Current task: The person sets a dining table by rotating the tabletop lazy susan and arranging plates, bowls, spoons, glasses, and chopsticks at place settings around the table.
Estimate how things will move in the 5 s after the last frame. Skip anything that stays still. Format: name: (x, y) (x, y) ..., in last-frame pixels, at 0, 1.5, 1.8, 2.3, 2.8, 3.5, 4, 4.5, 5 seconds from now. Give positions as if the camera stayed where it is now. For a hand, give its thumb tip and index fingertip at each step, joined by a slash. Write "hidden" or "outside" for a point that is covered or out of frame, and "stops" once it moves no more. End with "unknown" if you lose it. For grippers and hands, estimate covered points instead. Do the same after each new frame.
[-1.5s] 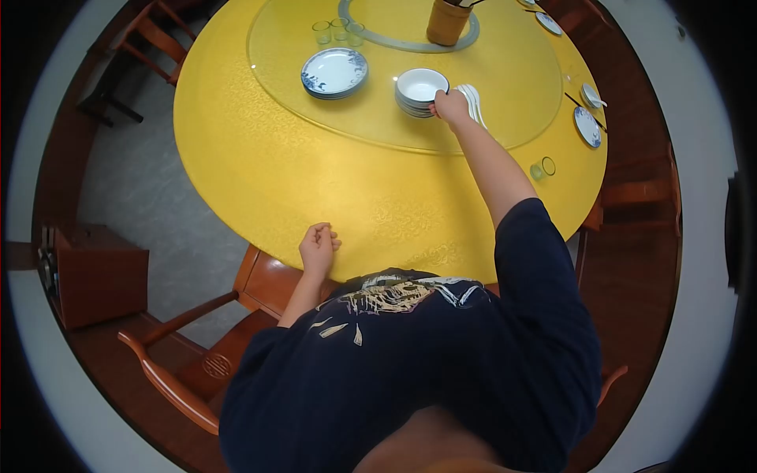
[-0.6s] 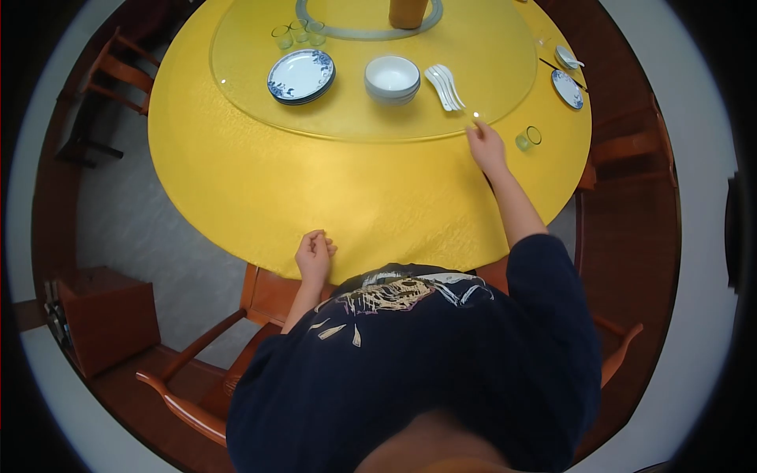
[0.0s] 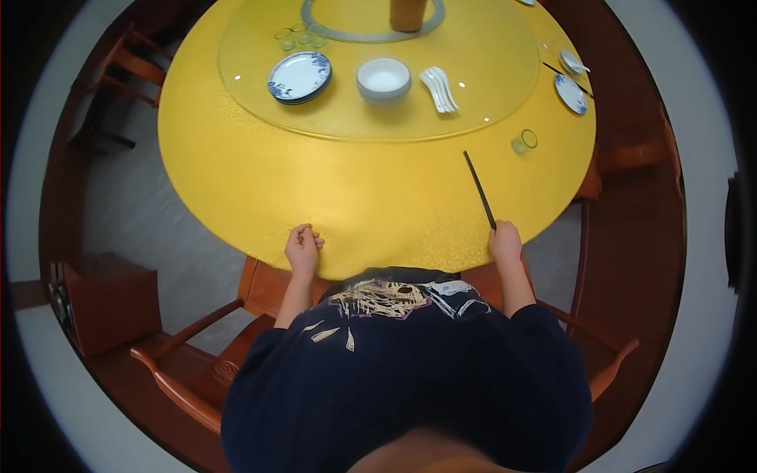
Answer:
pair of black chopsticks: (480, 192) outside outside stops
small green glass: (524, 142) (524, 142) (524, 142) (524, 142) (524, 142) (500, 79) (349, 22) (332, 32) (332, 32)
right hand: (494, 231)/(499, 226) outside outside outside (538, 160)/(556, 157) (495, 83)/(514, 76) (345, 31)/(360, 16) (328, 39)/(344, 28) (327, 41)/(347, 24)

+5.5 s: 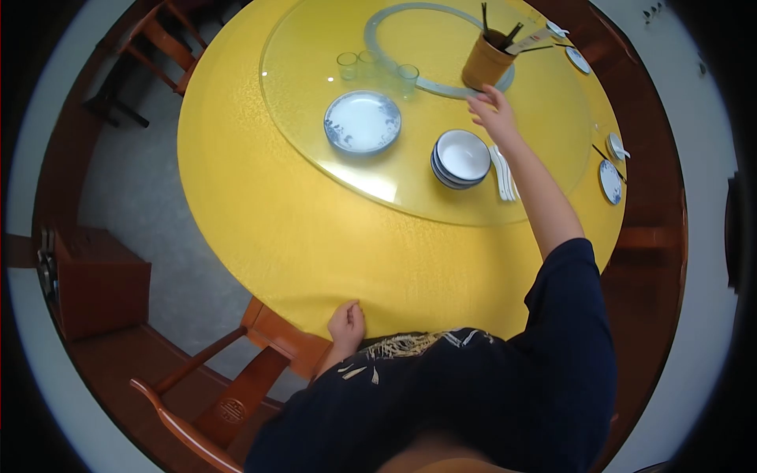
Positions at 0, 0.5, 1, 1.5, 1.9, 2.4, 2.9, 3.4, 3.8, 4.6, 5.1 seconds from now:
blue floral plate: (610, 182) (610, 182) (610, 182) (610, 182) (610, 182) (610, 182) (610, 182) (610, 182) (610, 182) (610, 182) (606, 102)
left hand: (356, 307)/(355, 303) (362, 310)/(364, 307) (368, 302)/(370, 297) (378, 320)/(379, 315) (451, 345)/(445, 343) (471, 346)/(465, 346) (507, 369)/(503, 371) (535, 336)/(533, 339) (550, 304)/(549, 307) (562, 228)/(561, 226) (510, 148)/(498, 148)
right hand: (471, 101)/(485, 92) (528, 331)/(520, 343) (455, 393)/(449, 396) (431, 410)/(426, 408) (444, 404)/(439, 402) (505, 412)/(500, 412) (566, 379)/(562, 382) (595, 299)/(593, 303) (605, 261)/(603, 265) (591, 142)/(590, 147) (571, 106)/(566, 113)

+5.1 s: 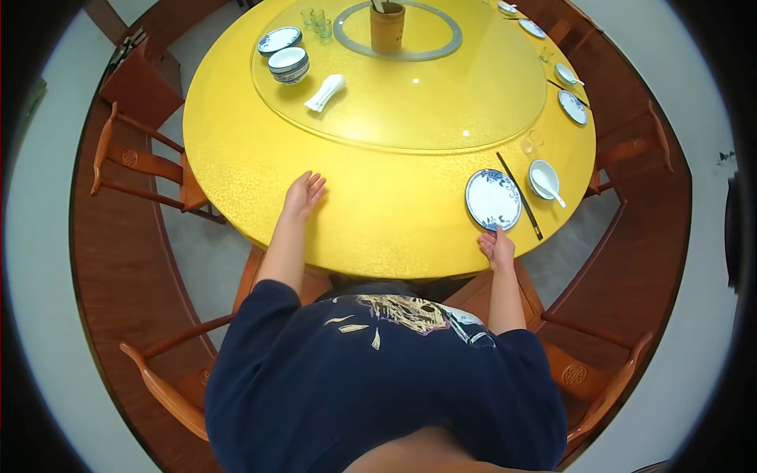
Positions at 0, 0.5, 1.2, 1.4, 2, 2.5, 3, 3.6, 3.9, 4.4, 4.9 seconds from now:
left hand: (307, 174)/(311, 173) (332, 133)/(337, 137) (342, 120)/(338, 133) (352, 120)/(351, 129) (385, 127)/(382, 137) (385, 137)/(395, 145) (336, 129)/(342, 131) (353, 126)/(356, 135) (368, 127)/(374, 137) (395, 130)/(398, 142) (356, 128)/(360, 134)

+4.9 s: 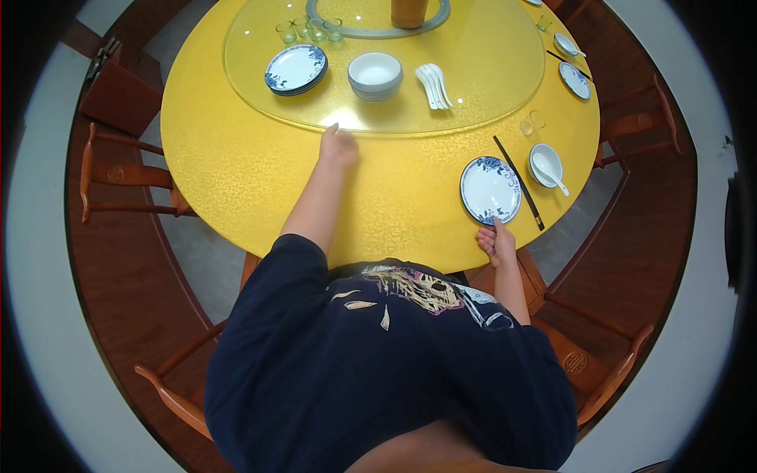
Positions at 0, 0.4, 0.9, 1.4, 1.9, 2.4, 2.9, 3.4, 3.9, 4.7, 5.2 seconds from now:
blue floral plate: (490, 190) (490, 191) (483, 194) (398, 206) (289, 118) (286, 76) (290, 73) (294, 70) stops
left hand: (338, 124)/(342, 131) (347, 123)/(347, 133) (409, 185)/(411, 186) (373, 220)/(376, 214) (269, 144)/(277, 141) (274, 94)/(281, 94) (279, 90)/(286, 91) (285, 90)/(291, 91) (288, 86)/(295, 92) (289, 176)/(295, 179) (292, 177)/(297, 179)
right hand: (497, 218)/(486, 226) (497, 219)/(486, 226) (485, 221)/(478, 224) (426, 229)/(420, 235) (425, 223)/(419, 226) (426, 223)/(420, 223) (426, 223)/(420, 223) (427, 223)/(421, 223) (427, 221)/(420, 222) (551, 180)/(536, 184) (563, 176)/(555, 183)

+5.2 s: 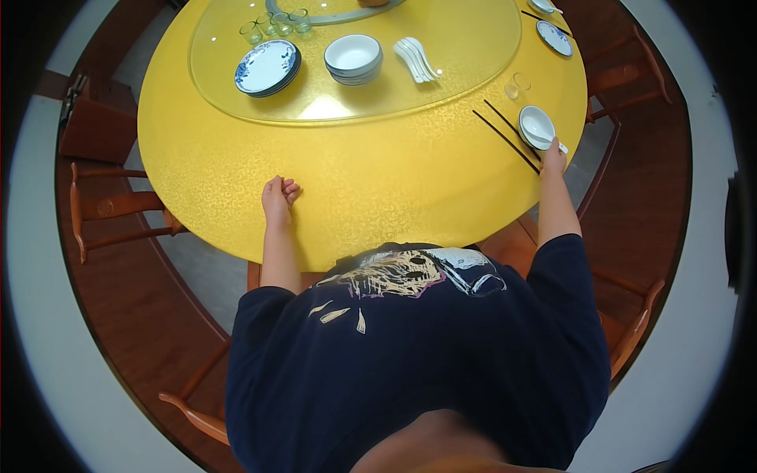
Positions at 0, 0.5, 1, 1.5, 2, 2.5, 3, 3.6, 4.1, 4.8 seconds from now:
white ceramic spoon: (543, 137) (546, 136) (543, 138) (543, 107) (447, 49) (422, 44) (419, 48) stops
right hand: (556, 137)/(549, 144) (562, 139)/(573, 131) (553, 145)/(558, 143) (553, 128)/(557, 129) (457, 68)/(462, 69) (433, 61)/(434, 61) (427, 63)/(431, 62) (410, 64)/(425, 62) (396, 69)/(424, 43) (407, 67)/(428, 44)

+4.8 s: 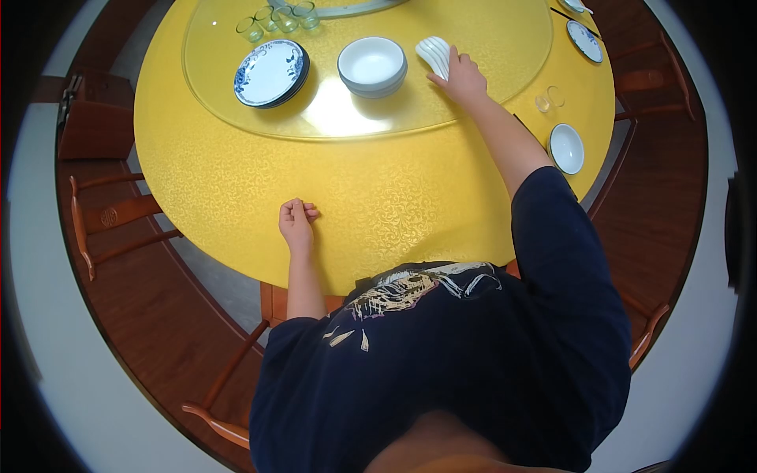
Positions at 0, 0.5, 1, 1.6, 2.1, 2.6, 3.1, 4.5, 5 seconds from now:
white bowl with blue rim: (567, 149) (567, 149) (567, 146) (543, 130) (396, 58) (365, 54) stops
pair of black chopsticks: (520, 122) (520, 122) (520, 122) (520, 122) hidden hidden hidden (535, 146) (538, 162)
right hand: (432, 76)/(456, 49) (532, 126)/(547, 114) (558, 170)/(564, 167) (537, 159)/(544, 156) (416, 94)/(419, 86) (392, 71)/(388, 69) (391, 71)/(384, 68) (547, 174)/(551, 161) (540, 179)/(546, 169)

